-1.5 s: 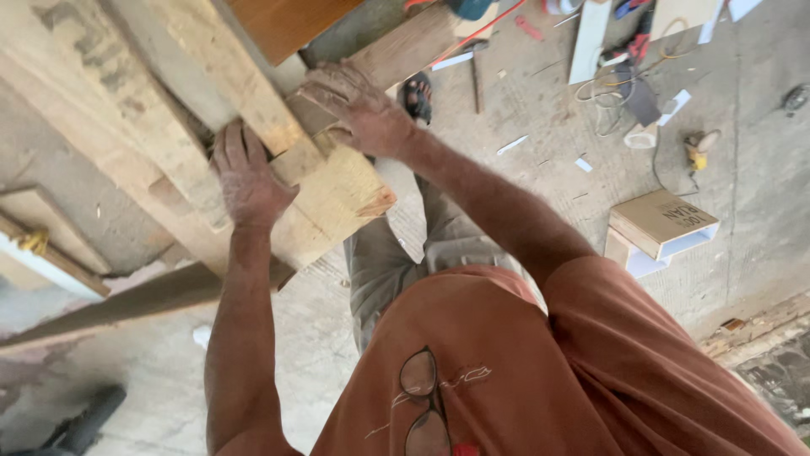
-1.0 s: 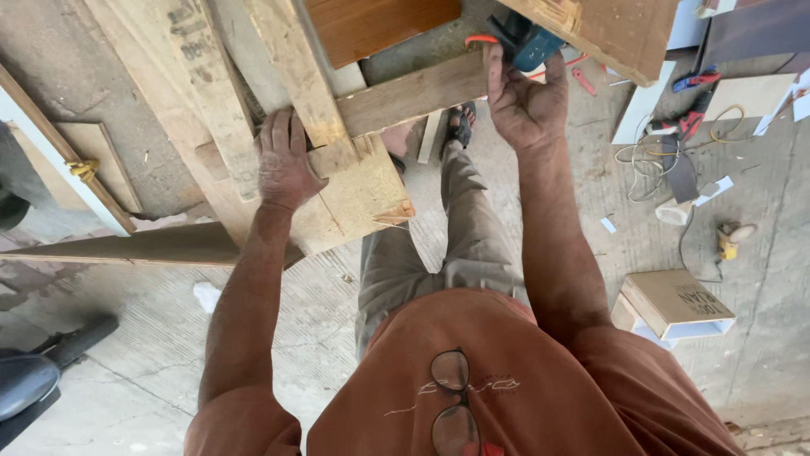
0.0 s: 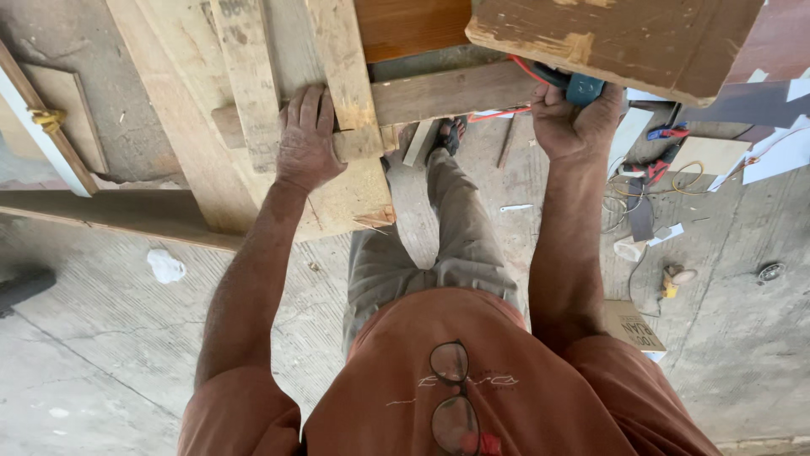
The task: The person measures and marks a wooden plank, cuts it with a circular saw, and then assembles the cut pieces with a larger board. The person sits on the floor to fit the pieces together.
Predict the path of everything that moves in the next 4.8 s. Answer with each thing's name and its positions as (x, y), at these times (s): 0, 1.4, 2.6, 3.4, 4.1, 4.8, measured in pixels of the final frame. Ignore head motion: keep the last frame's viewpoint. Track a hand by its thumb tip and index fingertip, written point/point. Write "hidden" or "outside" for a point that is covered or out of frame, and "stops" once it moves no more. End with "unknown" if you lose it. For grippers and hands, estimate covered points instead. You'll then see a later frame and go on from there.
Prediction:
teal circular saw on plywood base: (595, 57) hidden outside (650, 35) (498, 151) (623, 174)
wooden slat guide frame: (297, 79) outside (323, 45) (288, 28) (324, 75) (316, 80)
left hand: (350, 149)/(325, 88) (335, 135)/(316, 54) (367, 130)/(348, 59) (354, 156)/(328, 82) (363, 139)/(348, 78) (361, 129)/(346, 77)
right hand: (609, 59)/(583, 60) outside outside outside (482, 213)/(493, 185) (621, 246)/(631, 209)

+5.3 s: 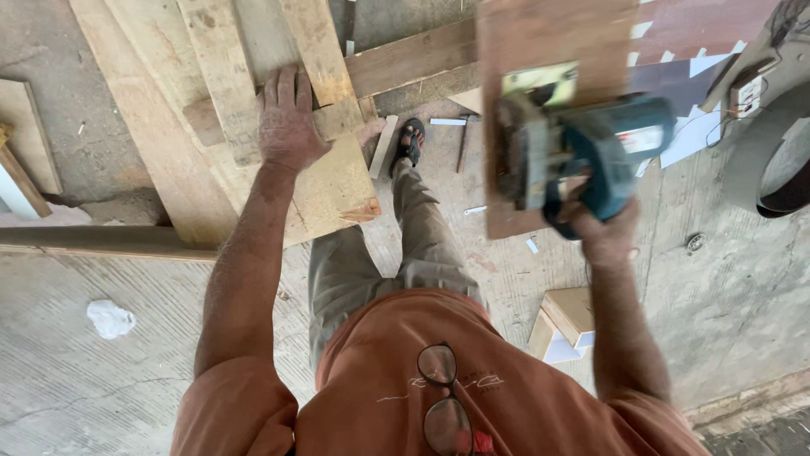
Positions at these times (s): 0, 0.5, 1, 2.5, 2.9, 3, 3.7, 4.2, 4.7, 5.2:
teal circular saw on plywood base: (576, 142) (440, 135) (436, 133) (420, 75) (421, 69) (419, 65) (418, 52) (413, 38) (406, 14) outside
wooden slat guide frame: (268, 70) (282, 86) (279, 88) (286, 86) (289, 86) (289, 85) (289, 83) stops
left hand: (331, 135)/(300, 69) (336, 131)/(298, 67) (337, 135)/(302, 70) (335, 122)/(307, 75) stops
right hand: (575, 210)/(587, 174) (443, 198)/(446, 179) (439, 207)/(442, 183) (443, 148)/(445, 135) (445, 140)/(448, 126) (446, 138)/(446, 122) (445, 126)/(448, 108) (441, 115)/(444, 96) (438, 95)/(439, 74) (427, 61)/(431, 44)

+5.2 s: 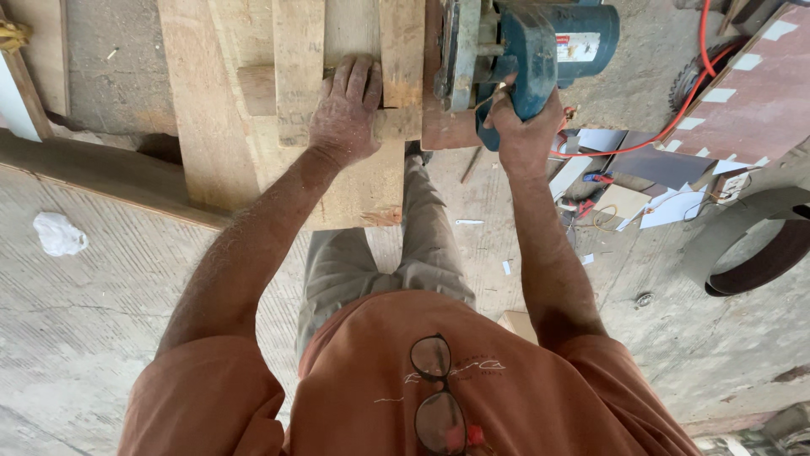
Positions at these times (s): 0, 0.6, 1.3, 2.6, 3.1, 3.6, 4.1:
teal circular saw on plywood base: (521, 48) (683, 33) (737, 29) (700, 59) stops
wooden slat guide frame: (349, 66) (349, 59) outside outside (139, 8) stops
long laminated plywood plank: (258, 90) (258, 90) (258, 90) (258, 90) (341, 116) (368, 158) (387, 234)
short laminated plywood plank piece: hidden (492, 69) (492, 69) (505, 103) (505, 144) (515, 199) (510, 241)
left hand: (381, 121)/(374, 60) (381, 131)/(376, 56) (378, 139)/(374, 61) (144, 56)/(161, 29) (305, 149)/(316, 96) (338, 196)/(335, 143) (364, 259)/(378, 231)
right hand: (499, 98)/(510, 83) (793, 21)/outside (719, 64)/(717, 36) (449, 142)/(443, 105) (490, 188)/(537, 132) (581, 194)/(526, 148) (511, 228)/(486, 191)

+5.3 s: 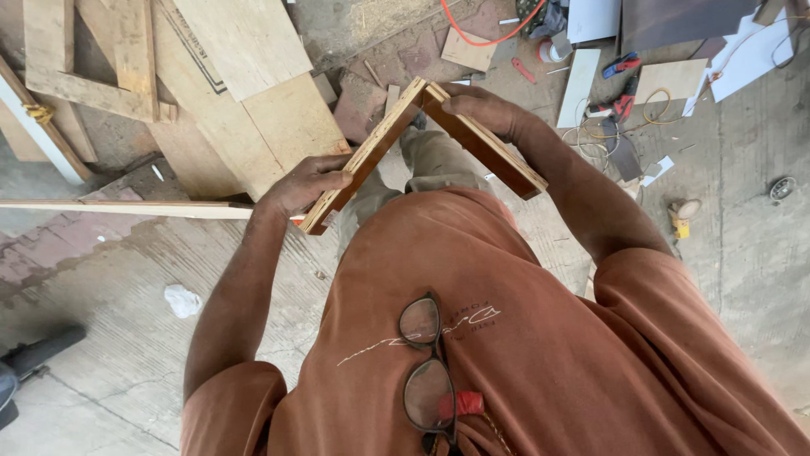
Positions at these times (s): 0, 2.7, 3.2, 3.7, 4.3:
long laminated plywood plank: (364, 156) (481, 84) (480, 83) (473, 72) (453, 100)
short laminated plywood plank piece: (483, 141) hidden hidden outside outside
left hand: (351, 177)/(356, 162) (474, 112)/(470, 105) (473, 110)/(469, 105) (456, 101)/(461, 95) (437, 127)/(444, 119)

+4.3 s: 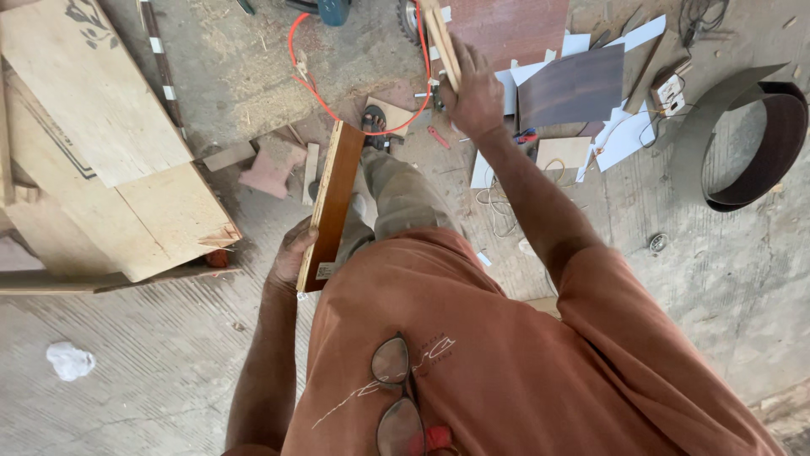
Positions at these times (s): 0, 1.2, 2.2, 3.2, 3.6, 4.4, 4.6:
long laminated plywood plank: (329, 205) (244, 228) (400, 153) (438, 172) (504, 150) (536, 198) (517, 234)
short laminated plywood plank piece: (440, 41) (273, 96) (192, 52) stops
brown square board with white tape tabs: (504, 32) (504, 32) (504, 32) (504, 32) (504, 32) (544, 1) (542, 32)
left hand: (314, 229)/(329, 214) (232, 269)/(270, 236) (364, 205)/(355, 158) (381, 218)/(373, 168) (473, 37)/(469, 9) outside outside
right hand: (442, 73)/(455, 25) (242, 114)/(249, 81) (411, 158)/(390, 131) (454, 167)/(437, 142) (517, 126)/(507, 117) (548, 181)/(539, 174) (528, 220)/(526, 210)

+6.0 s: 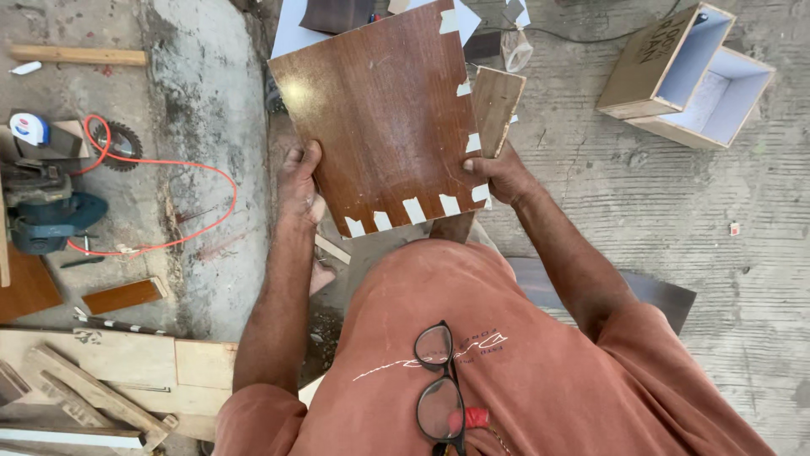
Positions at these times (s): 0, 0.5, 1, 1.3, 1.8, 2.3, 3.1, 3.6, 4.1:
long laminated plywood plank: (487, 133) (529, 140) (518, 133) (492, 157) (487, 163) (493, 157) (488, 182) (479, 193) (554, 182)
brown square board with white tape tabs: (383, 120) (433, 123) (424, 114) (422, 130) (416, 140) (394, 142) (376, 159) (378, 187) (406, 235)
left hand: (317, 143)/(320, 135) (356, 192)/(350, 173) (381, 178)/(382, 163) (375, 182)/(381, 167) (372, 194)/(377, 179) (365, 196)/(368, 182) (368, 223)/(362, 213) (367, 239)/(366, 231) (410, 262)/(406, 263)
right hand: (469, 164)/(463, 133) (516, 155)/(503, 137) (507, 133)/(489, 123) (495, 114)/(475, 115) (495, 122)/(473, 123) (487, 128)/(476, 129) (473, 170)/(472, 167) (474, 176)/(464, 172) (552, 168)/(539, 167)

